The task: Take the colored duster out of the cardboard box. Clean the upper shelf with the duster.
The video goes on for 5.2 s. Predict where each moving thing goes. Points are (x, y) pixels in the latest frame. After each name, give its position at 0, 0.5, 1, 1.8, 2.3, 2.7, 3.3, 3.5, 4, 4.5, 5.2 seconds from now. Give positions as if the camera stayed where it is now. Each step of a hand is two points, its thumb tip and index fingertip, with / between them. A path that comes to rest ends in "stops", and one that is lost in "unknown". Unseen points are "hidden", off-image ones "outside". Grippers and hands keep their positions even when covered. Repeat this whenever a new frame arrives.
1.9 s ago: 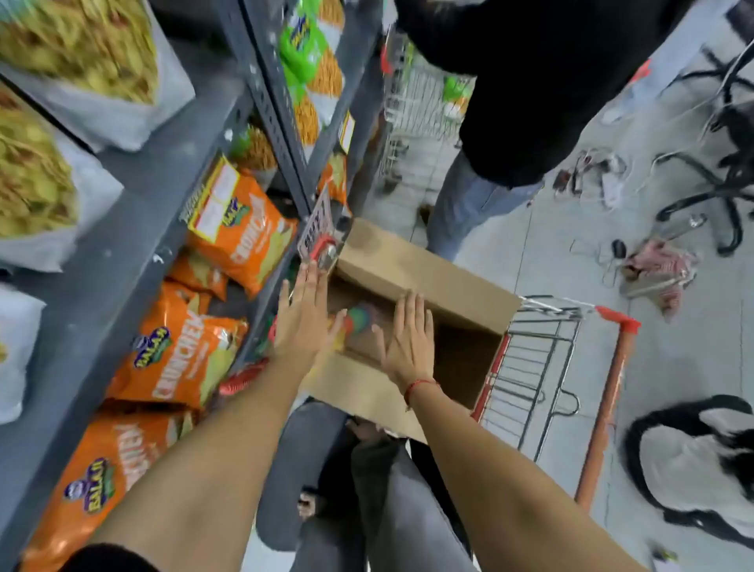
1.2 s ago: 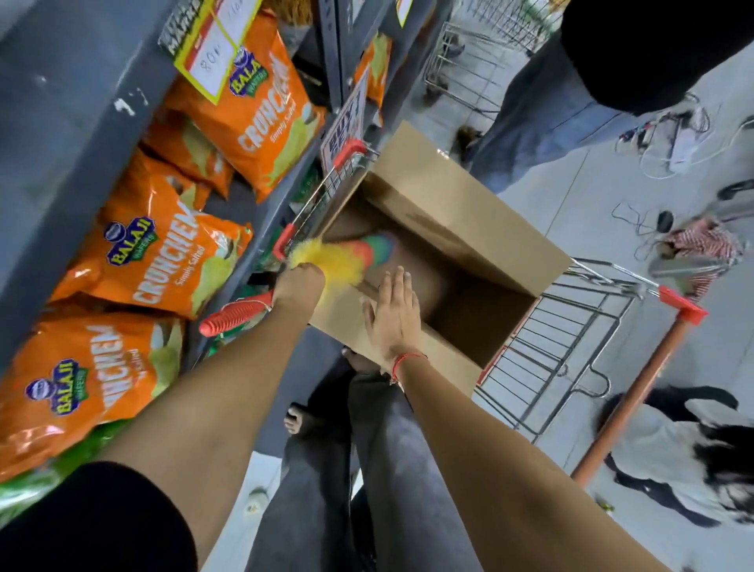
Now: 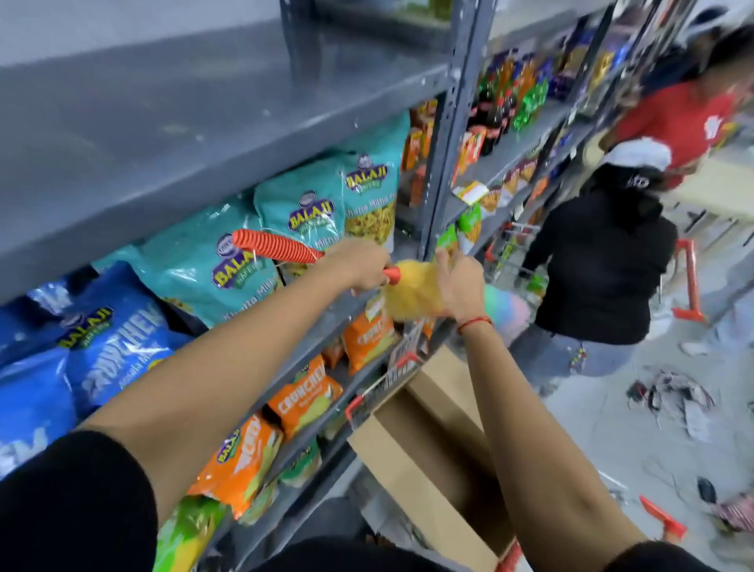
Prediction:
rainbow feather duster with red handle: (412, 289) (363, 108) (200, 89) (168, 87) (193, 29) (183, 52) (190, 52) (219, 78) outside outside outside
left hand: (386, 278)/(378, 280) (298, 60)/(308, 58) (103, 88)/(124, 76) (120, 133)/(119, 132) (162, 78)/(159, 78) (147, 96)/(134, 92) (144, 92)/(123, 104) (173, 114)/(157, 125) outside outside outside
right hand: (441, 246)/(443, 272) (453, 9)/(451, 77) outside/(316, 18) (279, 12)/(290, 35) (327, 25)/(334, 41) (277, 62)/(290, 93) (297, 97)/(291, 112) (298, 98)/(295, 113) (297, 96)/(291, 107) (78, 104)/(135, 169) outside

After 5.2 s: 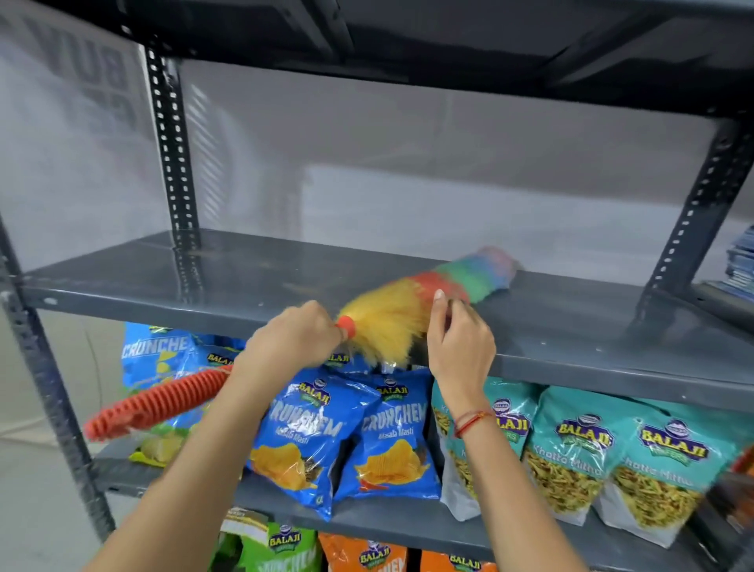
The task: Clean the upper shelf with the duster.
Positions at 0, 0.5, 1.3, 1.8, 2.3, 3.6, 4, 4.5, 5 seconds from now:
rainbow feather duster with red handle: (384, 320) (411, 307) (334, 321) (148, 272) (58, 288) (91, 291) (80, 306) (30, 285) (107, 285)
left hand: (350, 324)/(322, 347) (393, 295)/(371, 311) (289, 332)/(279, 364) (122, 281)/(106, 292) outside (35, 312)/(27, 319) (12, 312)/(1, 321) outside (62, 297)/(52, 301)
right hand: (444, 293)/(441, 325) (445, 290)/(435, 301) (429, 299)/(421, 316) (304, 287)/(305, 301) (225, 282)/(234, 292) (166, 315)/(215, 296) (168, 320)/(215, 302) (167, 311)/(214, 286) (166, 312)/(213, 292)

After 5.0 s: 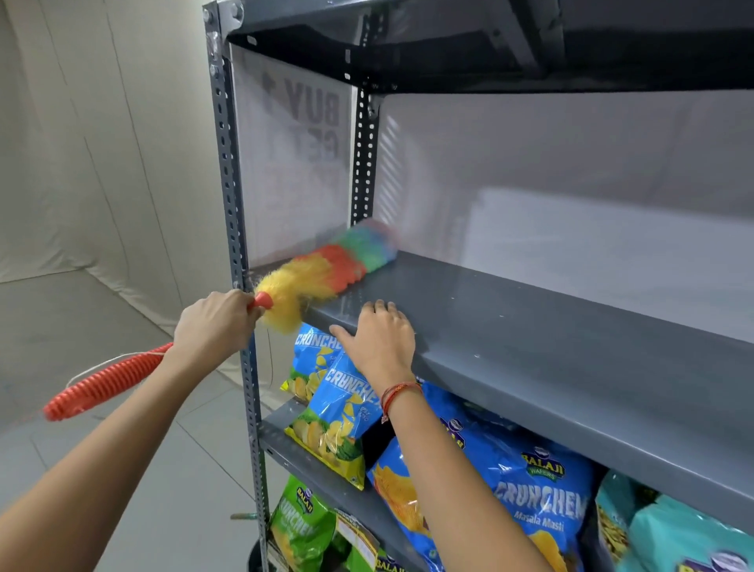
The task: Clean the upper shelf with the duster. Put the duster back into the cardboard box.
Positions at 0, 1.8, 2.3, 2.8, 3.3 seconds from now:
rainbow feather duster with red handle: (293, 289) outside outside outside outside
left hand: (264, 294)/(258, 295) outside outside outside outside

